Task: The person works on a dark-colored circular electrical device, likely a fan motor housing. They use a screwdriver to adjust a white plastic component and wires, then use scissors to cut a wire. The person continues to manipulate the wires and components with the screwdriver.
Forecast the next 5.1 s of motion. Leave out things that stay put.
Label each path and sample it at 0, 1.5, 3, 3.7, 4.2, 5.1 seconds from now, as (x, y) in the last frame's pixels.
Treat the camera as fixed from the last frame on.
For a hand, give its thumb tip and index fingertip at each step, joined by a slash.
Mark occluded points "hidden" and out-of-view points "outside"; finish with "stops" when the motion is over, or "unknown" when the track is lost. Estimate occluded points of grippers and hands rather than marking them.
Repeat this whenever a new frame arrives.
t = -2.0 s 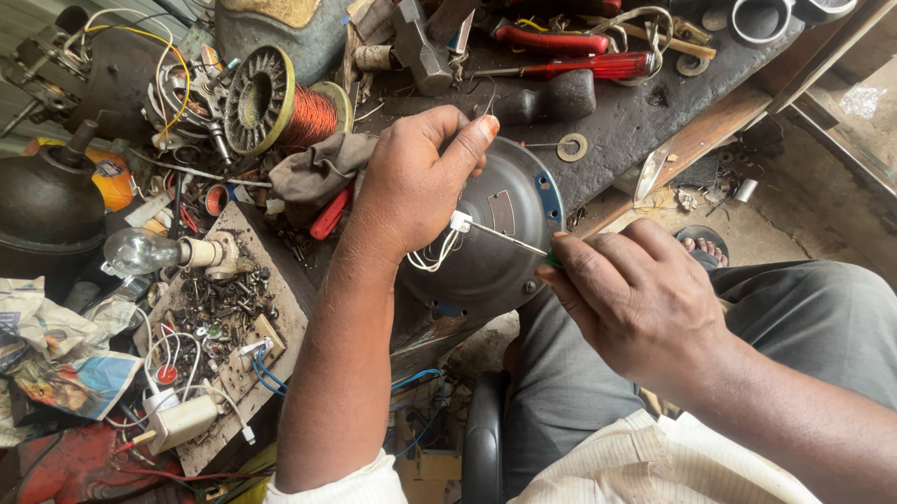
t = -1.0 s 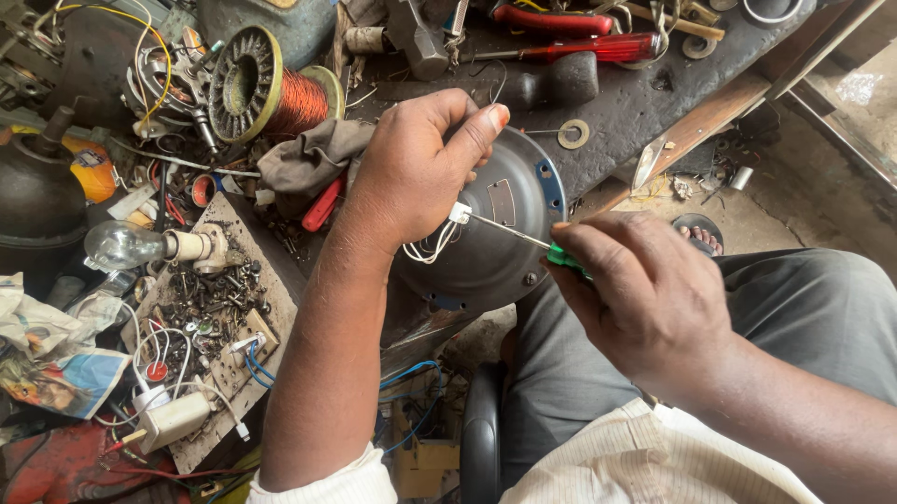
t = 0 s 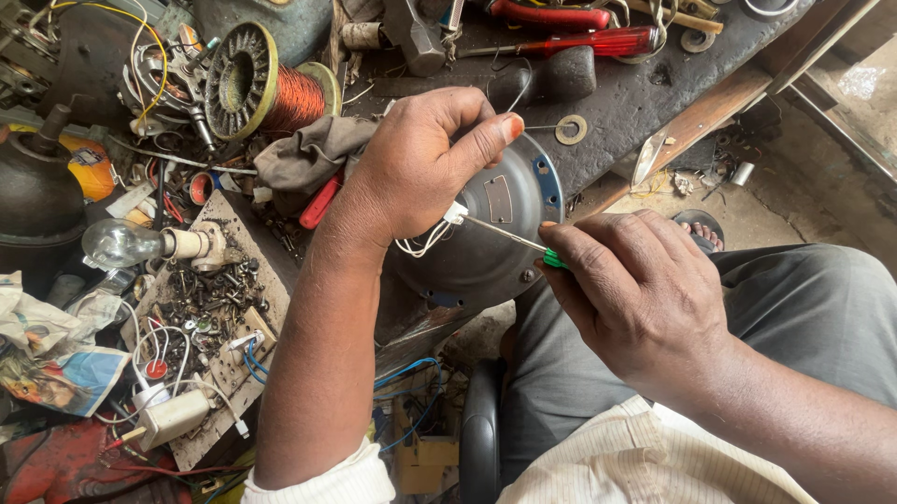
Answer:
green-handled screwdriver: (545, 252) (603, 150) (570, 213) (554, 208) (540, 208) (519, 211)
dark round fan motor housing: (474, 218) (520, 144) (513, 121) (516, 122) (509, 152) (508, 156)
white plastic capacitor and connector: (455, 214) (470, 141) (472, 141) (475, 142) (474, 154) (473, 155)
thin grey wire: (524, 84) (576, 63) (534, 79) (548, 79) (546, 76) (517, 94)
left hand: (516, 122)/(491, 152) (484, 145)/(447, 104) (456, 132)/(440, 123) (458, 132)/(447, 121) (461, 141)/(457, 124) (463, 144)/(459, 126)
right hand: (543, 265)/(549, 227) (580, 171)/(574, 137) (548, 199)/(526, 166) (545, 197)/(522, 162) (548, 197)/(518, 167) (531, 211)/(494, 176)

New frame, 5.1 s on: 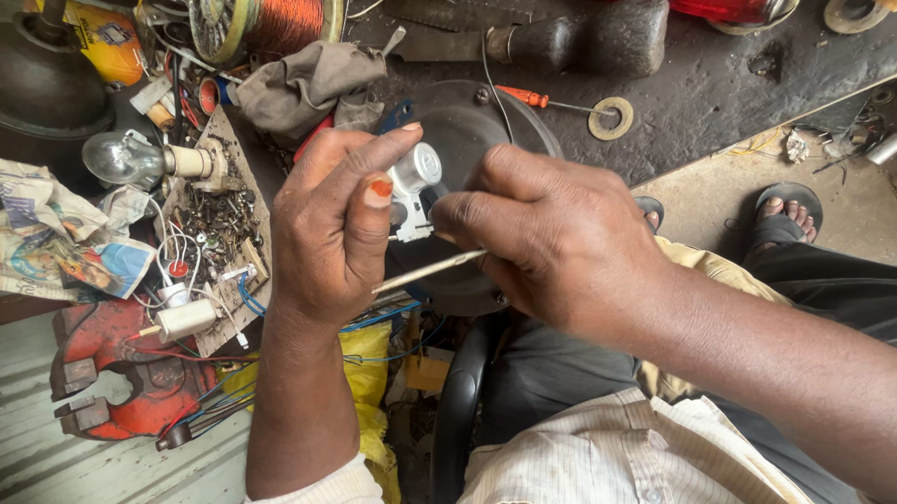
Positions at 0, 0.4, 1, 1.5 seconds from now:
green-handled screwdriver: (465, 258) (482, 243) (464, 191) (730, 334)
dark round fan motor housing: (455, 196) (441, 225) (410, 240) (431, 234)
thin grey wire: (496, 98) (483, 113) hidden hidden
left hand: (385, 182)/(409, 135) (423, 216)/(408, 200) (396, 214)/(391, 199) (401, 195)/(402, 185)
right hand: (489, 252)/(437, 214) (475, 245)/(443, 209) (455, 200)/(454, 183) (708, 338)/(710, 276)

